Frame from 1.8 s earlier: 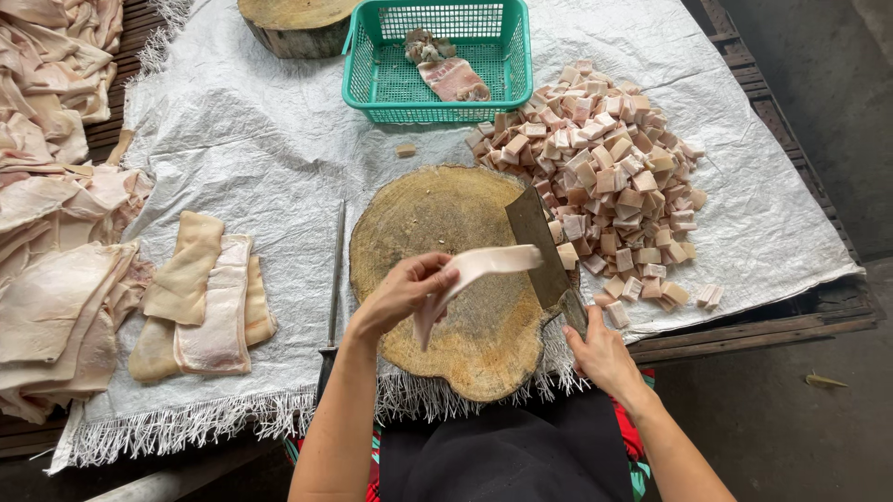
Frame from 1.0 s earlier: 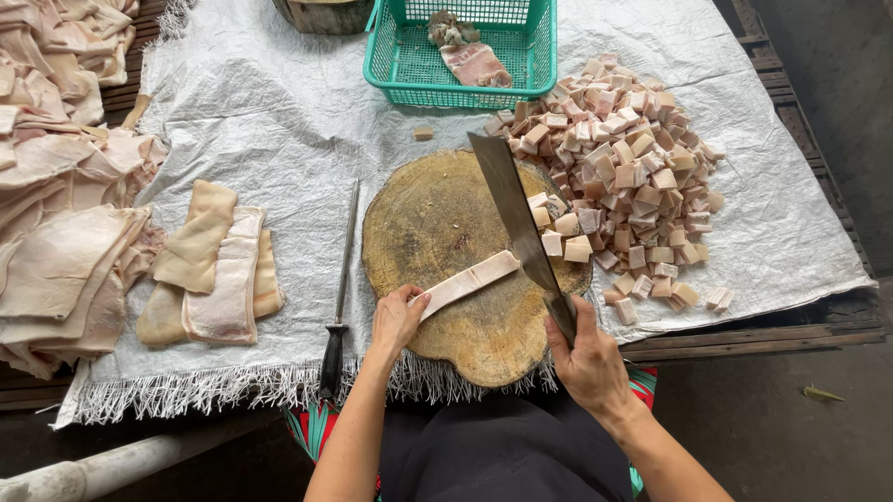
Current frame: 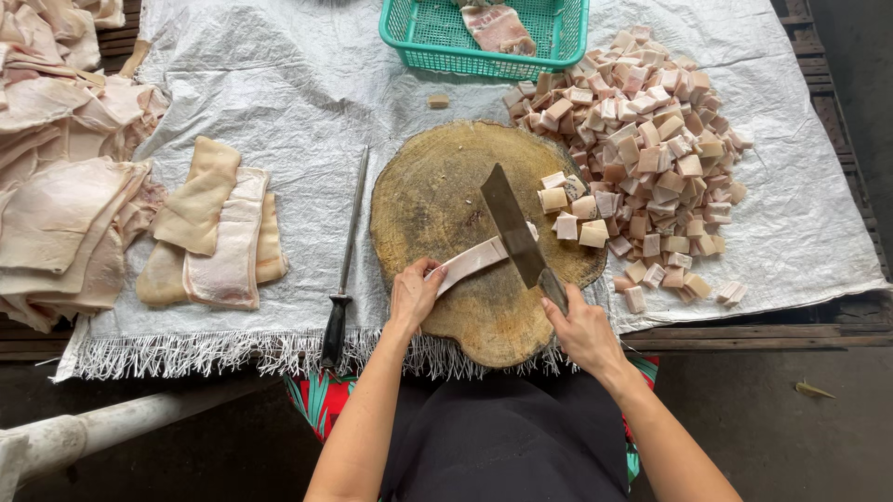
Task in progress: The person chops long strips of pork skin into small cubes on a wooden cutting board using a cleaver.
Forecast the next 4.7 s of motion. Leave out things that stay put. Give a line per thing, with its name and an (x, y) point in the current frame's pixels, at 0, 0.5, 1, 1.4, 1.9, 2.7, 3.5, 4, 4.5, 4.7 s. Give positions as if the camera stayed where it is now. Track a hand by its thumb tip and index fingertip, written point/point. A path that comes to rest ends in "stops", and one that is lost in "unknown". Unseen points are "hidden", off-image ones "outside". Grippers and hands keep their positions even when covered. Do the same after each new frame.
cleaver: (519, 240) (495, 256) (497, 218) (522, 238) (540, 233) (526, 202) (525, 192) (498, 221) (475, 258) (509, 246)
left hand: (443, 268)/(438, 267) (446, 264)/(442, 265) (453, 264)/(452, 261) (458, 259)/(460, 254) (452, 289)/(433, 280) (440, 271)/(437, 269) (455, 263)/(452, 259) (455, 260)/(455, 256) (449, 258)/(450, 254) (451, 255)/(450, 246)
right hand: (547, 301)/(557, 301) (524, 315)/(539, 311) (528, 315)/(534, 296) (549, 303)/(562, 305) (564, 302)/(575, 294) (553, 292)/(564, 279) (546, 301)/(553, 294) (536, 310)/(544, 293) (516, 325)/(528, 323) (536, 312)/(548, 315)

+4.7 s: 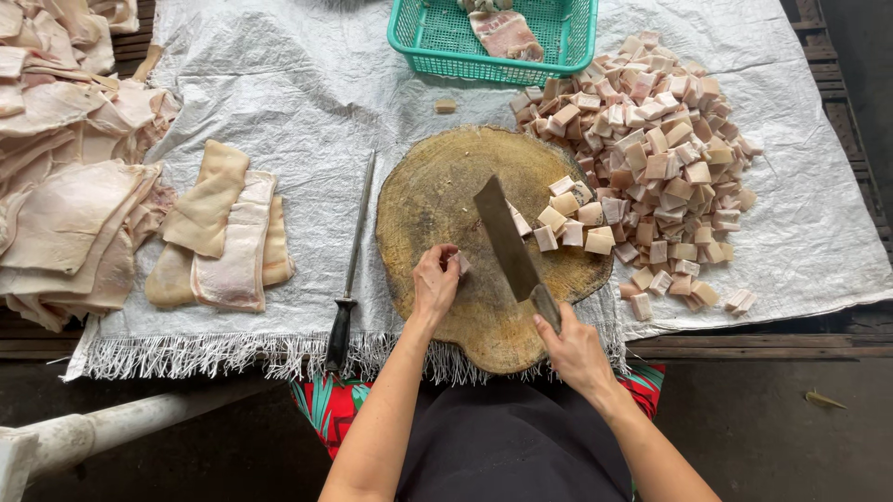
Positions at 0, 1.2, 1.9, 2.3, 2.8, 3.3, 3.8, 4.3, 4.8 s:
cleaver: (512, 251) (603, 173) (476, 211) (470, 203) (474, 201) (535, 200) (544, 206) stops
pale pink rectangular pork skin slab: (239, 247) hidden (231, 237) (236, 237) (197, 195) (421, 244) (440, 245) (443, 238) (328, 250)
left hand: (455, 258)/(454, 250) (549, 172)/(554, 140) (246, 268)/(187, 271) (228, 268)/(206, 279) (176, 183)/(175, 196) (481, 252)/(465, 219) (390, 237)/(365, 226) (418, 257)/(418, 221) (293, 249)/(280, 214)
right hand: (538, 317)/(550, 320) (614, 244)/(624, 243) (499, 269)/(517, 269) (494, 260)/(511, 261) (495, 260)/(513, 258) (546, 265)/(561, 263) (553, 272)/(572, 269) stops

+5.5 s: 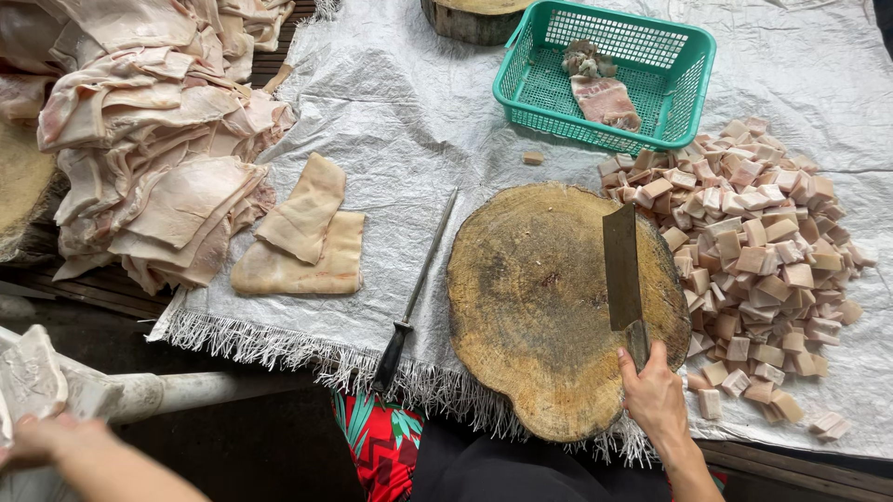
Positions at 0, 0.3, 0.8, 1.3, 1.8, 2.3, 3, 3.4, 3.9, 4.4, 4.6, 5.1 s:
cleaver: (625, 282) (564, 265) (568, 266) (575, 268) (625, 280) (634, 282) (712, 308) (610, 317) (603, 277) (630, 223) (623, 230) (586, 227)
tan pork skin slab: (303, 209) (297, 204) (313, 189) (395, 178) (499, 273) (490, 251) (580, 288) (558, 294) (555, 298) (555, 293) (555, 294) (529, 291)
left hand: (92, 418)/(71, 424) (293, 241)/(264, 249) (308, 206)/(291, 216) (360, 144)/(371, 151) (543, 297)/(518, 251) (492, 251)/(477, 251) (521, 279)/(520, 264) (501, 313)/(495, 289) (560, 280)/(549, 245) (560, 278)/(550, 253) (560, 279)/(550, 253) (562, 270)/(573, 268)
right hand: (621, 350)/(642, 356) (576, 337)/(590, 337) (576, 334)/(594, 333) (585, 334)/(600, 334) (624, 347)/(639, 353) (629, 348)/(640, 356) (696, 389)/(712, 378) (623, 402)/(640, 394) (616, 354)/(633, 352) (642, 331)/(650, 315) (624, 332)/(637, 319) (600, 292)/(615, 289)

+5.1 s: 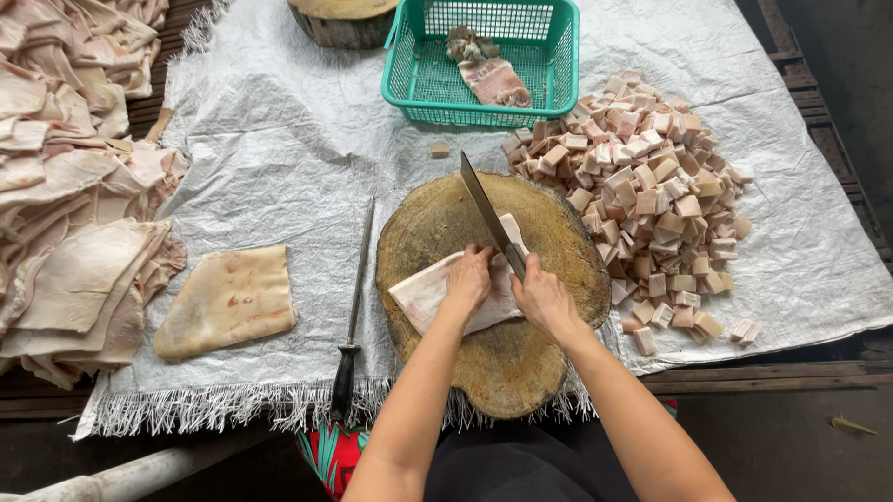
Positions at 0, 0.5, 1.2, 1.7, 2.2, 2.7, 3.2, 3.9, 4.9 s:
cleaver: (490, 215) (532, 272) (525, 286) (527, 262) (491, 244) (490, 258) (506, 241) (522, 285) (461, 278)
left hand: (481, 261)/(491, 256) (473, 299)/(487, 282) (469, 305)/(481, 285) (457, 258)/(442, 238) (459, 278)/(448, 260) (455, 278)/(457, 254) (444, 306)/(461, 290) (452, 290)/(464, 274) (444, 280)/(438, 261)
right hand: (517, 273)/(530, 267) (563, 350)/(578, 339) (553, 357)/(573, 337) (557, 343)/(569, 328) (529, 331)/(539, 312) (521, 324)/(535, 317) (532, 302)/(543, 292) (551, 351)/(565, 340) (494, 342)/(508, 334)

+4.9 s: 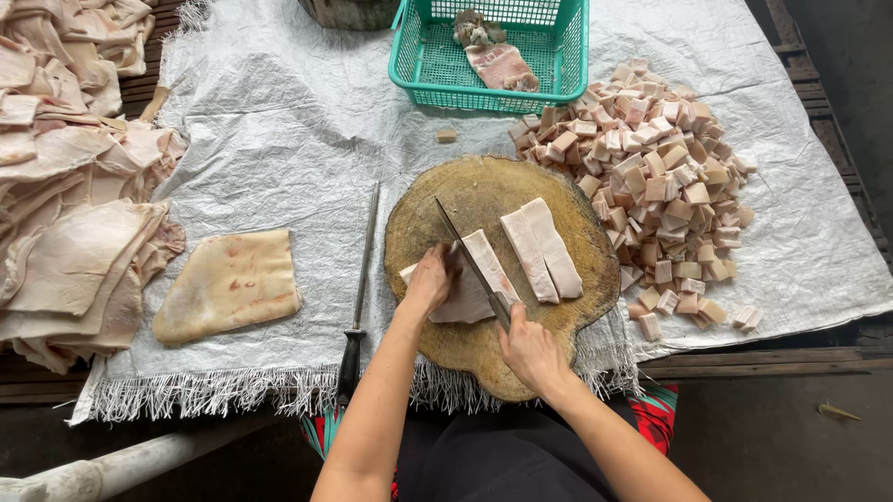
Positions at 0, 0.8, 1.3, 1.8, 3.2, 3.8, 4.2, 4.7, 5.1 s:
cleaver: (470, 261) (502, 204) (523, 268) (506, 235) (497, 216) (508, 287) (466, 174) (445, 260) (470, 244)
tan pork skin slab: (460, 286) (453, 300) (464, 292) (478, 273) (468, 300) (458, 278) (444, 272) (439, 274) (437, 308)
left hand: (451, 264)/(445, 245) (438, 302)/(453, 283) (448, 282)/(452, 264) (442, 257)/(434, 237) (437, 299)/(448, 279) (440, 263)/(430, 235) (398, 260)/(387, 244) (437, 272)/(429, 263) (429, 320)/(439, 301)
right hand: (503, 325)/(518, 317) (531, 314)/(541, 300) (556, 337)/(568, 325) (542, 319)/(553, 302) (535, 324)/(543, 311) (540, 354)/(553, 346) (507, 309)/(521, 290) (484, 319)/(500, 307) (498, 303)/(510, 293)

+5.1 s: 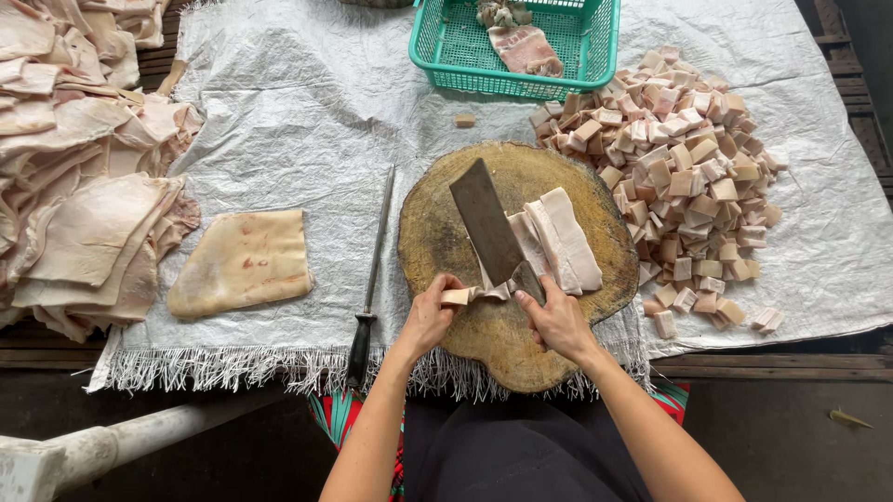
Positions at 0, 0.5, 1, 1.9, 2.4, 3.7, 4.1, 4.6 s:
cleaver: (493, 234) (482, 271) (539, 270) (551, 276) (615, 266) (585, 209) (546, 255) (532, 283)
bunch of pork skin strips: (555, 243) (555, 243) (555, 243) (458, 274) (447, 271) (447, 271) (447, 271) (457, 270)
short pork skin strip: hidden hidden hidden hidden (550, 268) (535, 277) (528, 279) hidden
left hand: (446, 308)/(458, 290) (460, 305)/(458, 296) (443, 268)/(450, 266) (424, 256)/(424, 255) (549, 263)/(531, 237) (525, 280)/(519, 280) (523, 281)/(517, 282) (476, 261)/(448, 243)
right hand: (517, 295)/(529, 285) (513, 336)/(529, 325) (572, 348)/(581, 342) (577, 352)/(587, 344) (624, 337)/(647, 325) (602, 315)/(615, 303) (574, 321)/(585, 318) (566, 353)/(577, 347)

